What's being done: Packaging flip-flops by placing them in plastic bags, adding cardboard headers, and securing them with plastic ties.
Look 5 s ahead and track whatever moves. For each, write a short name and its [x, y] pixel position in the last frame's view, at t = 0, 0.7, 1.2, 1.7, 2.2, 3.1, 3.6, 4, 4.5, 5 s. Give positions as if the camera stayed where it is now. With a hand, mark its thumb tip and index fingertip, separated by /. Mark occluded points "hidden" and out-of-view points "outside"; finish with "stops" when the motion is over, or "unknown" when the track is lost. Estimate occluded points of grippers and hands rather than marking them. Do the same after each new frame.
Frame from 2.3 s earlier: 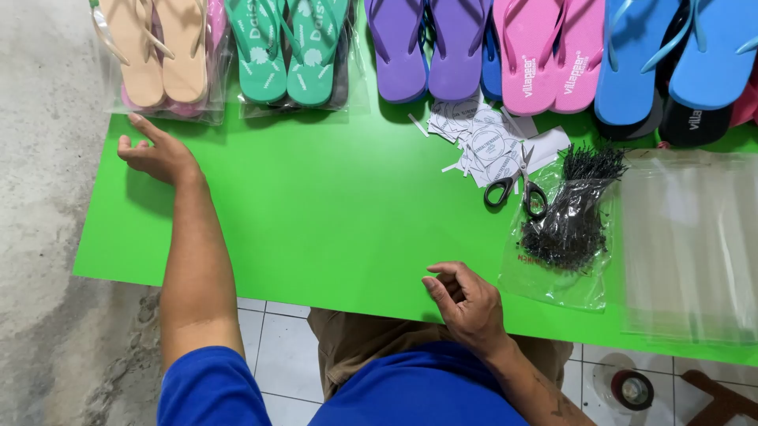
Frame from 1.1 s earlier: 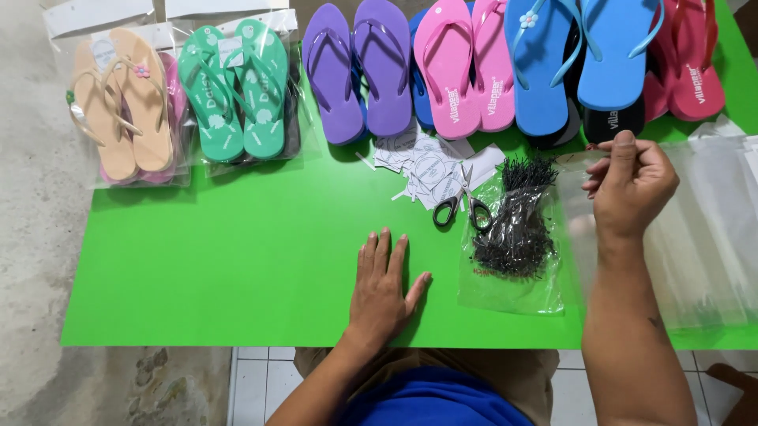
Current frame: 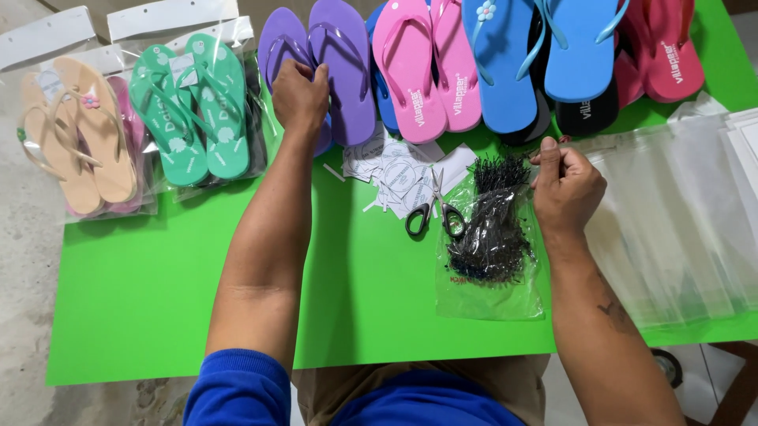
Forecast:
purple flip-flop (left foot): [288, 73] [278, 158] [268, 266] [264, 278] [261, 274] [300, 258] [297, 259] [289, 260] stops
purple flip-flop (right foot): [345, 71] [331, 167] [318, 266] [312, 263] [312, 263] [347, 247] [348, 244] [345, 238] stops
left hand: [321, 65]/[312, 76] [299, 173]/[289, 181] [288, 263]/[283, 277] [294, 293]/[245, 277] [271, 285]/[247, 267] [303, 240]/[271, 188] [305, 239]/[254, 195] [309, 258]/[260, 229] [345, 233]/[314, 191] [341, 232]/[314, 190]
right hand: [549, 138]/[535, 163] [541, 134]/[530, 161] [542, 138]/[532, 164] [552, 134]/[539, 159] [422, 238]/[421, 251] [335, 320]/[346, 272] [334, 312]/[345, 263] [328, 307]/[341, 258] [311, 356]/[301, 311] [309, 354]/[300, 309]

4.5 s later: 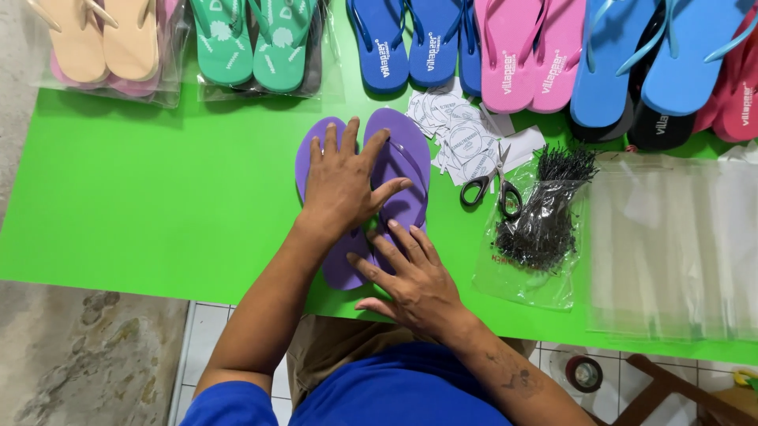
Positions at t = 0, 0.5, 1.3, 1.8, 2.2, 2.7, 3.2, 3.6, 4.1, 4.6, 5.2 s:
thin black plastic tie: hidden hidden hidden hidden hidden hidden hidden hidden [559, 141] [594, 118] [657, 78]
left hand: [408, 186]/[384, 133] [400, 185]/[380, 132] [439, 140]/[403, 103] [475, 289]/[466, 248] [512, 318]/[508, 283] [576, 279]/[572, 227] [578, 277]/[573, 232] [575, 275]/[572, 233] [577, 284]/[576, 237] [579, 289]/[581, 236] [579, 291]/[579, 235]
right hand: [352, 306]/[350, 257] [351, 303]/[350, 254] [361, 310]/[362, 253] [366, 284]/[359, 253] [516, 288]/[500, 261] [601, 163]/[589, 151] [563, 139]/[559, 138] [553, 142]/[556, 147] [567, 127]/[564, 133] [606, 91]/[605, 101] [705, 32]/[699, 45]

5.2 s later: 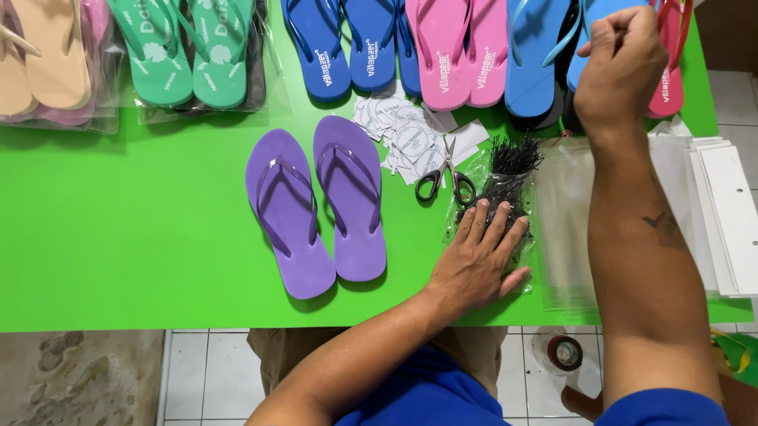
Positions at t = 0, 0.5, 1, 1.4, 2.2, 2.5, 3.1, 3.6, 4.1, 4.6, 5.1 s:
thin black plastic tie: [574, 65] [564, 122] [520, 213] [458, 204] [359, 189] [349, 193] [325, 192] stops
left hand: [531, 272]/[525, 219] [534, 271]/[533, 219] [494, 266]/[499, 240] [292, 200]/[287, 182] [318, 197]/[307, 177] [319, 197]/[314, 187] [315, 195]/[308, 197] [317, 193]/[313, 193] stops
right hand: [608, 20]/[605, 32] [602, 77]/[597, 91] [573, 195]/[570, 206] [503, 198]/[504, 202] [405, 176]/[406, 181] [397, 181]/[396, 185] [348, 169]/[346, 172] [327, 188]/[328, 183] [323, 190]/[321, 185] stops

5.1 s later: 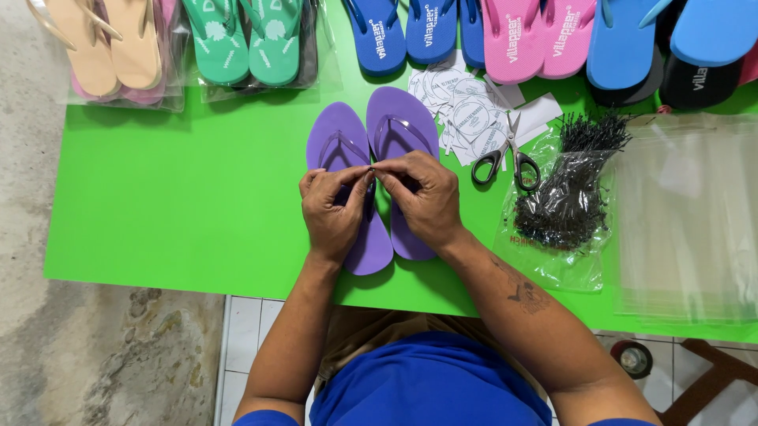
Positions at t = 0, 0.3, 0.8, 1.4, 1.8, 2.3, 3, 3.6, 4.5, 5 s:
purple flip-flop (left foot): [348, 188] [348, 188] [347, 188] [347, 189] [347, 188] [347, 189] [347, 188] [339, 103] [341, 86] [341, 86]
purple flip-flop (right foot): [406, 173] [405, 172] [403, 172] [404, 173] [403, 172] [403, 173] [408, 175] [407, 110] [406, 81] [406, 81]
clear plastic bag with white header: hidden hidden hidden hidden hidden hidden hidden hidden [743, 226] [729, 218]
left hand: [370, 173]/[368, 168] [371, 175]/[370, 171] [368, 174]/[365, 171] [364, 174]/[362, 176] [366, 174]/[362, 176] [367, 173]/[363, 175] [402, 175]/[361, 166] [376, 88]/[362, 81] [496, 196]/[499, 192] [575, 316]/[614, 252]
right hand: [376, 170]/[373, 164] [379, 170]/[373, 165] [382, 171]/[374, 170] [380, 171]/[378, 173] [379, 171]/[380, 173] [375, 172]/[375, 173] [422, 265]/[420, 255] [431, 266]/[430, 256] [468, 293]/[468, 285] [617, 252]/[672, 229]

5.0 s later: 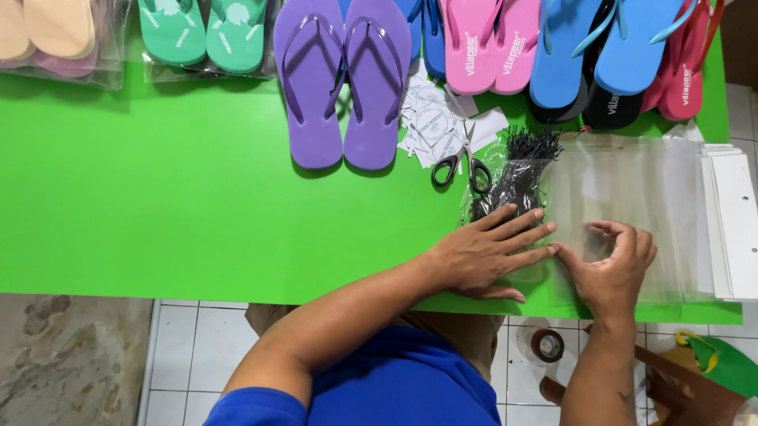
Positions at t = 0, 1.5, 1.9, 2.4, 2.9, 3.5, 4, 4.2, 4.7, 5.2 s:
purple flip-flop (left foot): [311, 78] [311, 78] [311, 78] [311, 78] [311, 78] [311, 78] [311, 78] [311, 78] [312, 68] [334, 6]
purple flip-flop (right foot): [375, 80] [375, 80] [375, 80] [375, 80] [375, 80] [375, 80] [375, 80] [375, 80] [380, 77] [430, 39]
clear plastic bag with white header: [640, 218] [589, 228] [572, 231] [582, 233] [537, 232] [250, 198] [276, 193] stops
left hand: [524, 304]/[555, 247] [530, 239]/[538, 226] [519, 222]/[499, 231] [514, 227]/[508, 232] [385, 203]/[389, 206] [100, 186]/[102, 175] [223, 116]/[176, 93] [289, 80]/[218, 56] [305, 84]/[284, 92] [330, 80]/[315, 51]
right hand: [555, 248]/[596, 228] [545, 230]/[537, 235] [611, 228]/[662, 232] [625, 232]/[653, 248] unknown

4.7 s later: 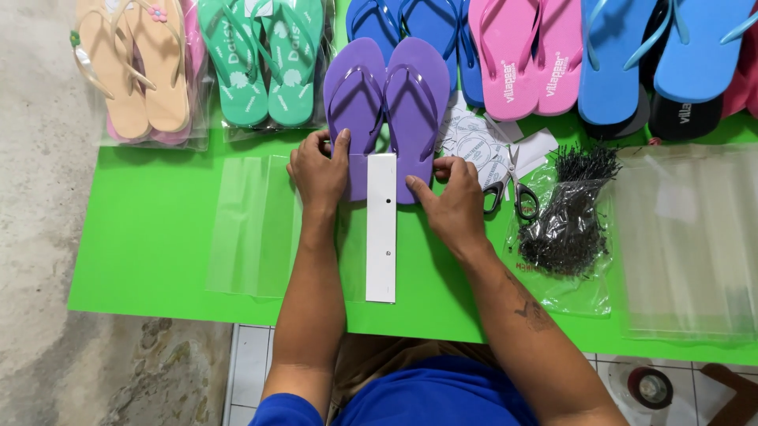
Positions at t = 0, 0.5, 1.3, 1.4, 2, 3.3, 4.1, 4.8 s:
purple flip-flop (left foot): [354, 118] [365, 71] [365, 58] [361, 63] [353, 92] [399, 112] [514, 180] [583, 317]
purple flip-flop (right foot): [416, 118] [459, 81] [473, 67] [464, 71] [443, 83] [473, 113] [549, 254] [591, 232]
left hand: [350, 132]/[332, 140] [366, 132]/[352, 109] [359, 136]/[346, 106] [373, 142]/[348, 103] [390, 173]/[372, 165] [434, 207]/[409, 186] [448, 271]/[445, 237] [436, 257]/[410, 216]
right hand: [410, 178]/[438, 166] [442, 155]/[468, 149] [474, 147]/[487, 131] [471, 148]/[480, 133] [475, 148]/[472, 133] [515, 145]/[508, 129] [615, 151]/[610, 125] [679, 252]/[672, 241]

